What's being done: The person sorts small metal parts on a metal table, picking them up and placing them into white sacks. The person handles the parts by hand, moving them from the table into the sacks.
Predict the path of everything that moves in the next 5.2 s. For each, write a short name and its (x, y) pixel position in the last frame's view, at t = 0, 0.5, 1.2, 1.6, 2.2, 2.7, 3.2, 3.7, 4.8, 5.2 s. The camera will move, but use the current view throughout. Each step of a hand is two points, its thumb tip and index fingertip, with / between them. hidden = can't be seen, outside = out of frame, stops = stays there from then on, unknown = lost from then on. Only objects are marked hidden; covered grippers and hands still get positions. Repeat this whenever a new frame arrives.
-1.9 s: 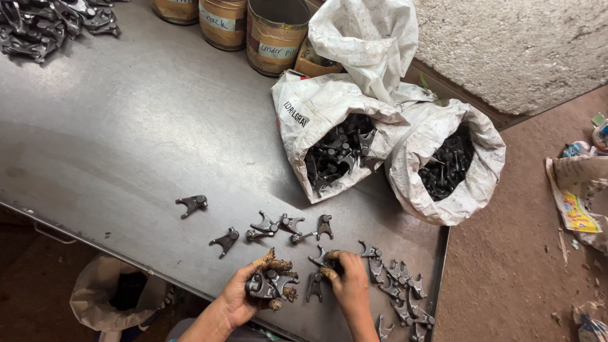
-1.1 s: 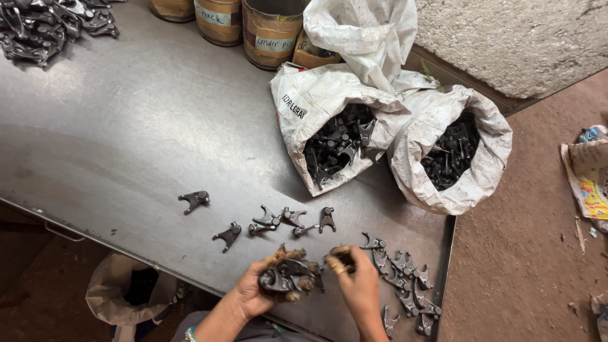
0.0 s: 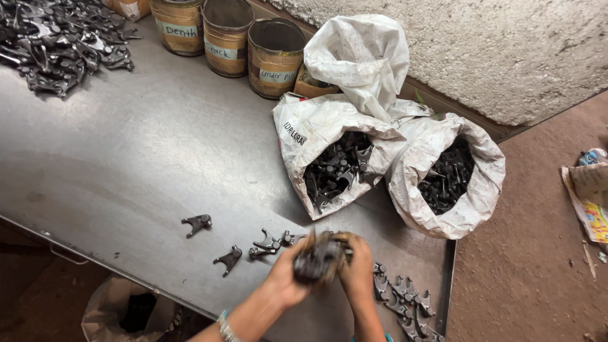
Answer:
small metal fork: (340, 243) (327, 276) (334, 281) (309, 292) hidden hidden hidden hidden hidden hidden
small metal fork: (197, 224) (197, 224) (275, 254) hidden hidden hidden hidden hidden hidden hidden
small metal fork: (228, 259) (248, 260) (276, 260) hidden hidden hidden hidden hidden hidden hidden
small metal fork: hidden (221, 130) (221, 130) (221, 130) (218, 127) (271, 220) (278, 237) stops
small metal fork: (291, 238) (291, 238) (309, 239) (323, 238) (323, 238) (323, 238) (323, 238) (330, 244) hidden hidden
small metal fork: hidden hidden hidden hidden (315, 281) (343, 283) (314, 294) hidden hidden hidden
bunch of metal forks: hidden hidden hidden hidden hidden hidden (297, 313) (270, 301) (285, 283) (286, 275)
left hand: (305, 235)/(327, 235) (285, 233)/(270, 209) (281, 280)/(273, 232) (283, 274)/(302, 274) (247, 164)/(224, 111) (268, 244)/(269, 211) (287, 277)/(307, 290) (274, 275)/(283, 284) (281, 264)/(289, 260) (270, 256)/(285, 254)
right hand: (337, 253)/(338, 236) (325, 283)/(336, 267) (347, 285)/(347, 277) (323, 281)/(321, 274) (311, 293)/(316, 283) (356, 291)/(351, 277) (333, 280)/(328, 280) (329, 254)/(337, 235) (333, 280)/(330, 268) (327, 300)/(320, 278)

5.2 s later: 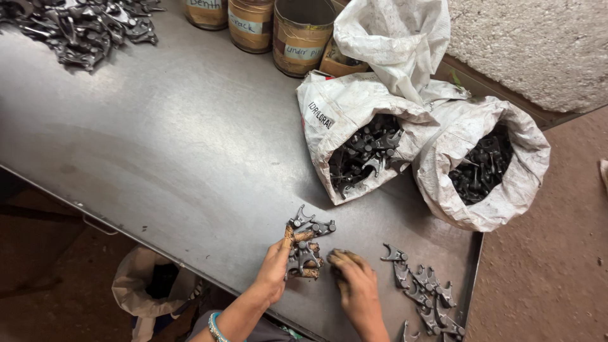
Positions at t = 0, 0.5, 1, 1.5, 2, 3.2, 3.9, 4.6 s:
white sack with green patch: (392, 40) (392, 40) (392, 40) (392, 40) (392, 40) outside (200, 150) (224, 141)
bunch of metal forks: (304, 256) (305, 274) (308, 285) (326, 258) hidden hidden hidden hidden
left hand: (288, 237)/(303, 236) (316, 262)/(319, 261) (315, 260)/(322, 268) (326, 237)/(330, 239) (402, 154)/(395, 139) (271, 2)/outside (255, 211)/(251, 197) (294, 203)/(266, 201)
right hand: (344, 283)/(338, 261) (360, 272)/(363, 252) (347, 267)/(341, 259) (338, 263)/(353, 241) (372, 231)/(380, 216) (365, 182)/(383, 173) (370, 205)/(378, 210) (398, 180)/(401, 183)

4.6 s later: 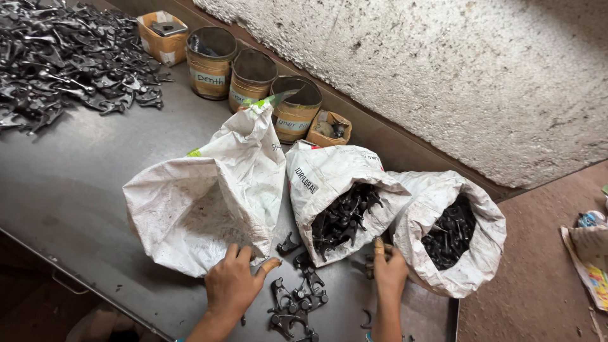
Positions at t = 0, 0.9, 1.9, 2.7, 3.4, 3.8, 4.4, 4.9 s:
white sack with green patch: (214, 199) (214, 194) (214, 194) (229, 156) (242, 141) (231, 150) (221, 163) (238, 191)
filled white sack with red label: (342, 201) (339, 219) (361, 163) stops
left hand: (277, 263)/(249, 260) (302, 229)/(288, 239) (239, 193)/(219, 174) (172, 176)/(163, 154) (236, 153)/(233, 130) (205, 158)/(202, 126) (243, 198)/(159, 162) (217, 182)/(213, 183)
right hand: (377, 243)/(380, 246) (365, 248)/(354, 250) (399, 216)/(380, 221) (281, 174)/(308, 153) (215, 182)/(228, 163) (216, 189)/(228, 164) (268, 210)/(276, 197) (285, 169)/(267, 171)

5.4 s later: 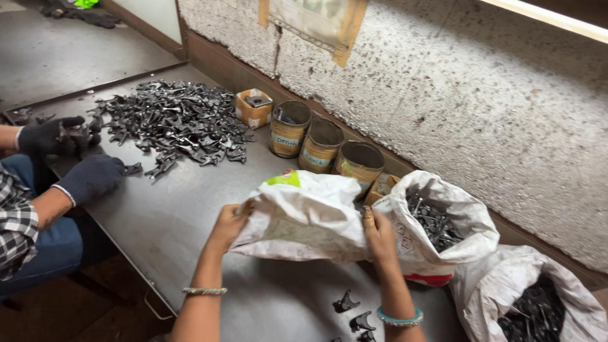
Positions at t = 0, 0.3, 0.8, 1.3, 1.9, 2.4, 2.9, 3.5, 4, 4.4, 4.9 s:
white sack with green patch: (304, 217) (316, 222) (320, 224) (324, 228) (316, 228) (313, 226) (310, 224) (307, 220) (308, 221) (311, 222) (316, 226)
small metal fork: (346, 302) (346, 302) (345, 303) (345, 304) (325, 319) hidden hidden hidden hidden hidden hidden
left hand: (261, 193)/(256, 216) (280, 200)/(276, 218) (323, 234)/(333, 206) (341, 206)/(333, 184) (331, 217)/(325, 176) (320, 225)/(318, 183) (319, 225)/(319, 183) (314, 231)/(319, 192) (324, 215)/(324, 204) (330, 208)/(329, 207) (345, 209)/(338, 202)
right hand: (365, 210)/(364, 217) (331, 251)/(330, 245) (299, 261)/(312, 238) (339, 310)/(345, 295) (324, 332)/(334, 299) outside outside outside outside outside (335, 299)/(350, 302)

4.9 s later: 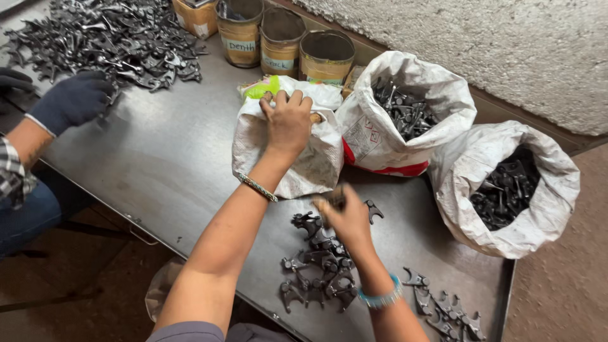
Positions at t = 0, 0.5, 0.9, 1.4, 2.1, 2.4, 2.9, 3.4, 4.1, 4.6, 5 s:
white sack with green patch: (288, 138) (274, 135) stops
small metal fork: hidden (350, 289) (345, 316) (373, 307) (315, 283) (305, 264) hidden hidden hidden hidden hidden
small metal fork: hidden hidden hidden hidden hidden (352, 303) (374, 291) (355, 290) hidden hidden hidden
bunch of metal forks: hidden hidden hidden hidden hidden hidden (325, 292) (334, 310) (303, 277) (316, 285) (326, 291)
small metal fork: hidden hidden hidden hidden hidden hidden hidden hidden (351, 304) (371, 298) hidden
left hand: (316, 113)/(307, 106) (293, 207)/(303, 172) (305, 315)/(297, 255) (327, 272)/(324, 230) (312, 259)/(331, 269) (303, 241)/(319, 248) (340, 279)/(340, 279) (337, 282)/(347, 294) (302, 249)/(313, 257) (311, 256)/(332, 266) (321, 265)/(342, 271)
right hand: (314, 204)/(330, 204) (351, 301)/(351, 286) (348, 333)/(355, 314) (391, 312)/(384, 308) (353, 306)/(356, 292) (352, 318)/(353, 297) (383, 298)/(387, 275) (356, 301)/(358, 285) (351, 316)/(364, 288) (387, 299)/(379, 291) (360, 271)/(361, 257)

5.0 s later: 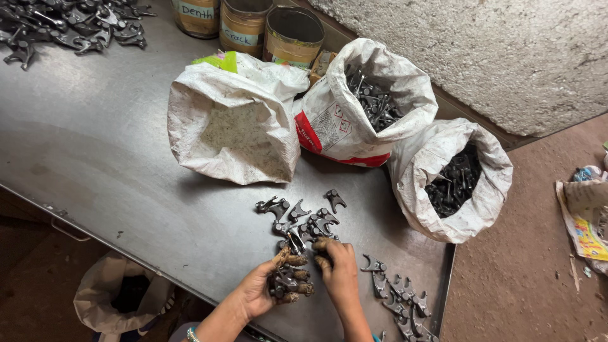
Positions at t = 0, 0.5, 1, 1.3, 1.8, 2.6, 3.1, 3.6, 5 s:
bunch of metal forks: (286, 280) (271, 266) (273, 276) (284, 289) (279, 284) (93, 319) (124, 277) (286, 271) (295, 285)
small metal fork: hidden (316, 283) (325, 281) (320, 283) (293, 280) hidden hidden hidden hidden
left hand: (281, 255)/(302, 260) (263, 241)/(281, 246) (273, 253)/(286, 252) (301, 275)/(305, 272) (284, 270)/(281, 274) (97, 292)/(94, 297) (121, 243)/(140, 239) (291, 240)/(307, 248) (303, 262)/(308, 261)
right hand: (320, 259)/(322, 246) (318, 295)/(323, 274) (325, 291)/(342, 275) (324, 294)/(340, 275) (320, 293)/(337, 270) (341, 269)/(338, 254) (338, 266)/(344, 253) (333, 263)/(331, 256) (348, 264)/(353, 244)

